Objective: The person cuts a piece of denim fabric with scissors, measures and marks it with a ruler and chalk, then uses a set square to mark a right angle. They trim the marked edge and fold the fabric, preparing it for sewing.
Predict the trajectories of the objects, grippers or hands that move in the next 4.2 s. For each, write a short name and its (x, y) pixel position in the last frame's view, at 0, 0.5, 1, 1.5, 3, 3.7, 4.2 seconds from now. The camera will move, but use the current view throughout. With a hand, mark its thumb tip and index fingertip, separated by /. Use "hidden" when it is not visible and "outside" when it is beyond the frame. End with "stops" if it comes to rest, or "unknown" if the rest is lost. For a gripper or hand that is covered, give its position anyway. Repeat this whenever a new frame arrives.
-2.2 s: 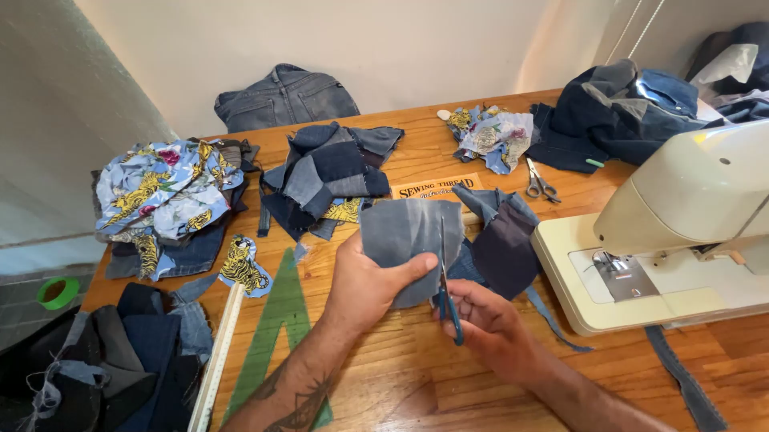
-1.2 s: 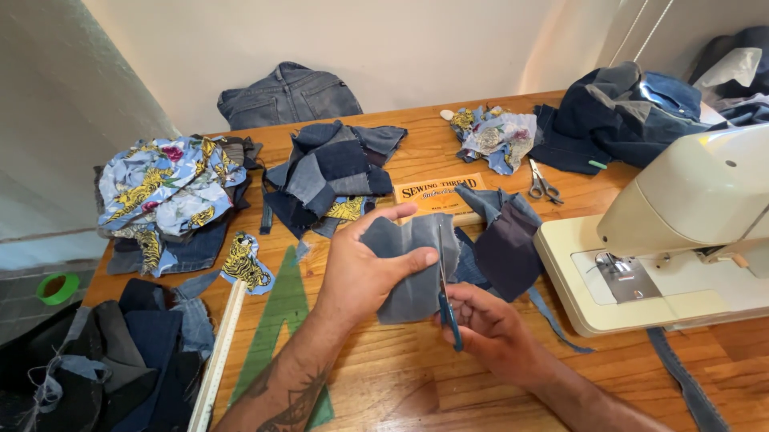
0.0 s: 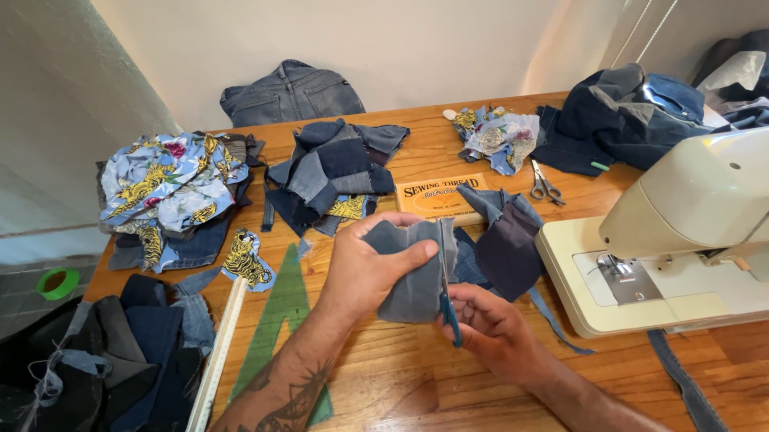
grey-blue rectangular denim piece: (410, 272) (412, 275) (412, 280) (417, 281) (420, 289) (421, 289) (403, 285)
blue-handled scissors: (447, 299) (448, 298) (446, 298) (448, 297) (451, 297) (452, 295) (470, 259)
left hand: (434, 245)/(422, 226) (438, 252)/(428, 227) (437, 243)/(418, 225) (438, 243)/(419, 228) (442, 254)/(423, 234) (444, 253)/(422, 233) (412, 239)/(401, 212)
right hand: (449, 330)/(439, 294) (452, 329)/(440, 294) (451, 331)/(438, 297) (451, 328)/(439, 291) (454, 333)/(442, 300) (452, 326)/(439, 297) (479, 293)/(479, 261)

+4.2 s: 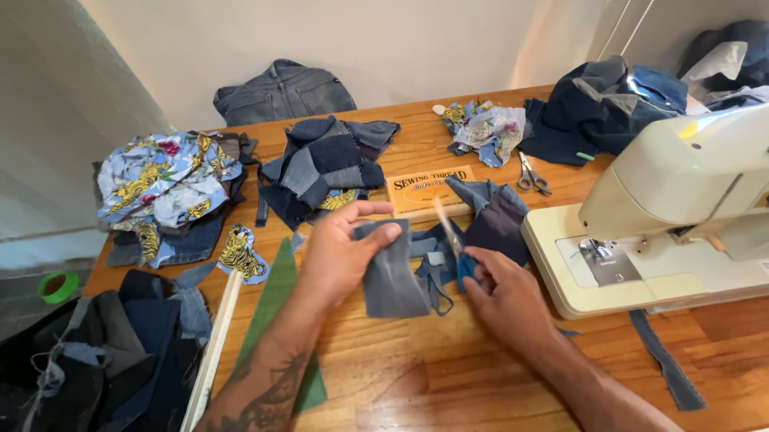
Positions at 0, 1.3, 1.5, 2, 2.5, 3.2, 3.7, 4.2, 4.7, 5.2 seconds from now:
grey-blue rectangular denim piece: (392, 274) (420, 397) (428, 390) (425, 397) (420, 397) (447, 411) (453, 399) (401, 333) (420, 342) (460, 344)
blue-handled scissors: (458, 248) (472, 290) (472, 290) (472, 290) (472, 290) (470, 281) (485, 300) (467, 372) (462, 336) outside
left hand: (399, 229)/(388, 204) (392, 394)/(384, 367) (379, 374)/(368, 351) outside/(402, 392) (364, 425)/(365, 381) (363, 376)/(357, 366) (378, 362)/(378, 330) (362, 368)/(351, 329) (365, 386)/(361, 358) (399, 396)/(397, 359)
right hand: (467, 281)/(467, 251) (514, 375)/(513, 374) (519, 387)/(522, 360) outside/(447, 375) (481, 421)/(471, 364) (495, 310)/(483, 279) (507, 329)/(495, 282) (459, 396)/(450, 350) (483, 364)/(460, 330) outside

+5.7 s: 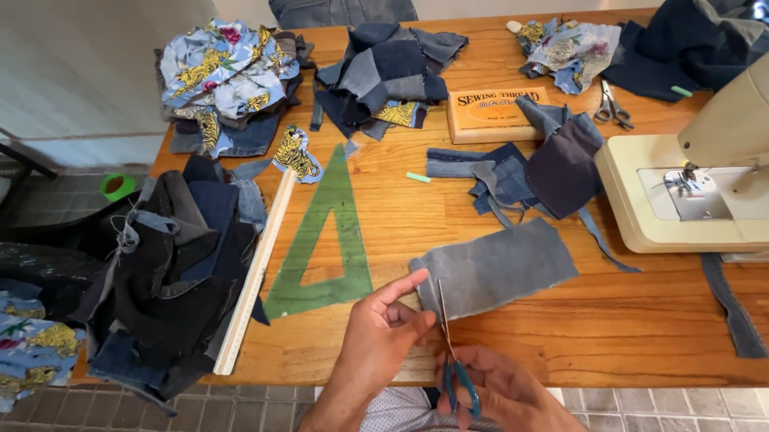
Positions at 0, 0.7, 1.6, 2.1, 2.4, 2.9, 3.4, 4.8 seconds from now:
blue-handled scissors: (452, 358) (447, 355) (449, 354) (448, 349) (450, 352) (452, 347) (453, 341) (445, 321)
left hand: (436, 314)/(426, 273) (431, 316)/(416, 262) (439, 326)/(424, 266) (445, 332)/(428, 270) (425, 285)/(415, 257) (438, 290)/(436, 304) (439, 293)/(436, 307) (430, 278)/(427, 290)
right hand: (472, 385)/(446, 365) (462, 388)/(441, 361) (456, 397)/(444, 359) (454, 388)/(440, 353) (452, 393)/(442, 354) (460, 379)/(444, 348) (455, 374)/(438, 342) (444, 353)/(434, 327)

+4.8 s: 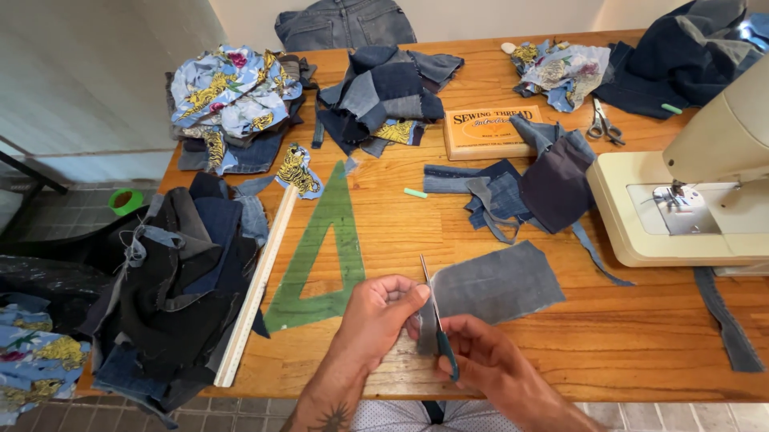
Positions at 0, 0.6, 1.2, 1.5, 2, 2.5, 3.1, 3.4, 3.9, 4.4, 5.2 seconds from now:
grey-blue rectangular denim piece: (495, 288) (480, 295) (480, 295) (480, 295) (480, 295) (480, 295) (480, 295) (480, 295) (480, 295) (480, 295) (497, 300)
blue-handled scissors: (440, 330) (580, 271) (604, 261) stops
long white ruler: (257, 286) (257, 286) (257, 286) (257, 286) (257, 286) (257, 286) (260, 270) (339, 235) (504, 254) (571, 268) (582, 303)
light green chalk stick: (415, 193) (415, 193) (415, 193) (415, 193) (415, 193) (415, 193) (454, 202) (495, 206) (520, 235) (608, 258) (629, 321)
green triangular set square: (323, 266) (323, 266) (323, 266) (323, 266) (323, 266) (322, 280) stops
short narrow denim strip: (425, 322) (396, 264) (370, 216) stops
left hand: (427, 289)/(424, 301) (376, 197)/(360, 192) (458, 322)/(472, 273) (454, 323)/(451, 264) (410, 323)/(375, 260) (383, 354)/(333, 294) (254, 289)/(248, 294) (314, 275)/(310, 263) (452, 267)/(449, 262) (438, 310)/(415, 308) (487, 376)/(473, 308)
right hand: (441, 363)/(431, 337) (591, 311)/(585, 282) (530, 302)/(515, 267) (468, 317)/(486, 260) (526, 329)/(550, 268) (431, 207)/(441, 218) (448, 210)/(454, 205) (480, 205)/(466, 199) (499, 268)/(503, 245) (590, 270)/(588, 266) (607, 313)/(602, 318)

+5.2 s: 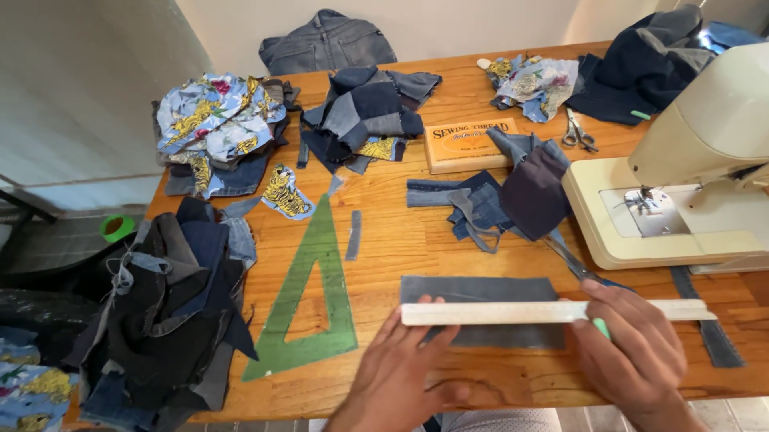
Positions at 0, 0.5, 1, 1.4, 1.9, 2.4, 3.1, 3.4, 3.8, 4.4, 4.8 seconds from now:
grey-blue rectangular denim piece: (481, 312) (463, 319) stops
long white ruler: (556, 312) (519, 312) (496, 296) (486, 291) (481, 289) (480, 286) (476, 286) (476, 286) (477, 287) (479, 289) (480, 304)
light green chalk stick: (601, 328) (547, 311) (521, 291) (517, 286) (516, 286) (515, 284) (467, 268) (464, 272) (463, 267) (543, 247) (537, 267)
left hand: (472, 390)/(458, 321) (391, 327)/(379, 295) (390, 299)/(384, 293) (387, 296)/(381, 289) (384, 294)/(381, 290) (380, 289)/(380, 287) (380, 287)/(380, 286) (381, 287)/(380, 285) (382, 286)/(381, 285) (379, 284)/(382, 285) (380, 300)/(379, 294)
right hand: (580, 321)/(577, 326) (545, 332)/(529, 320) (532, 308)/(511, 299) (516, 307)/(507, 300) (511, 302)/(502, 297) (509, 301)/(503, 294) (466, 277)/(459, 270) (467, 274)/(460, 272) (466, 268)/(460, 269) (550, 255)/(542, 245) (538, 272)/(531, 269)

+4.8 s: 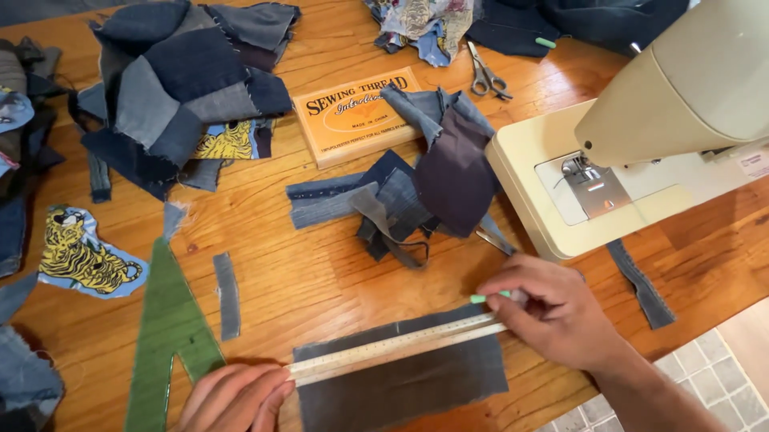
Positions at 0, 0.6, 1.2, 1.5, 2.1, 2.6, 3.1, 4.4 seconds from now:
long white ruler: (421, 342) (420, 341) (420, 341) (425, 349) (428, 359) (425, 360) (443, 366) (216, 203)
light green chalk stick: (487, 296) (495, 292) (494, 292) (494, 294) (491, 296) (489, 298) (500, 302) (330, 263)
left hand: (291, 377)/(287, 370) (286, 382)/(282, 371) (284, 376)/(286, 373) (284, 379)/(285, 371) (292, 386)/(288, 378) (294, 384)/(289, 381) (295, 392)/(295, 369) (156, 283)/(138, 268)
right hand: (486, 299)/(477, 295) (494, 287)/(485, 293) (496, 289)/(483, 292) (497, 290)/(485, 295) (492, 292)/(485, 297) (489, 295)/(482, 297) (498, 295)/(491, 299) (346, 261)/(338, 257)

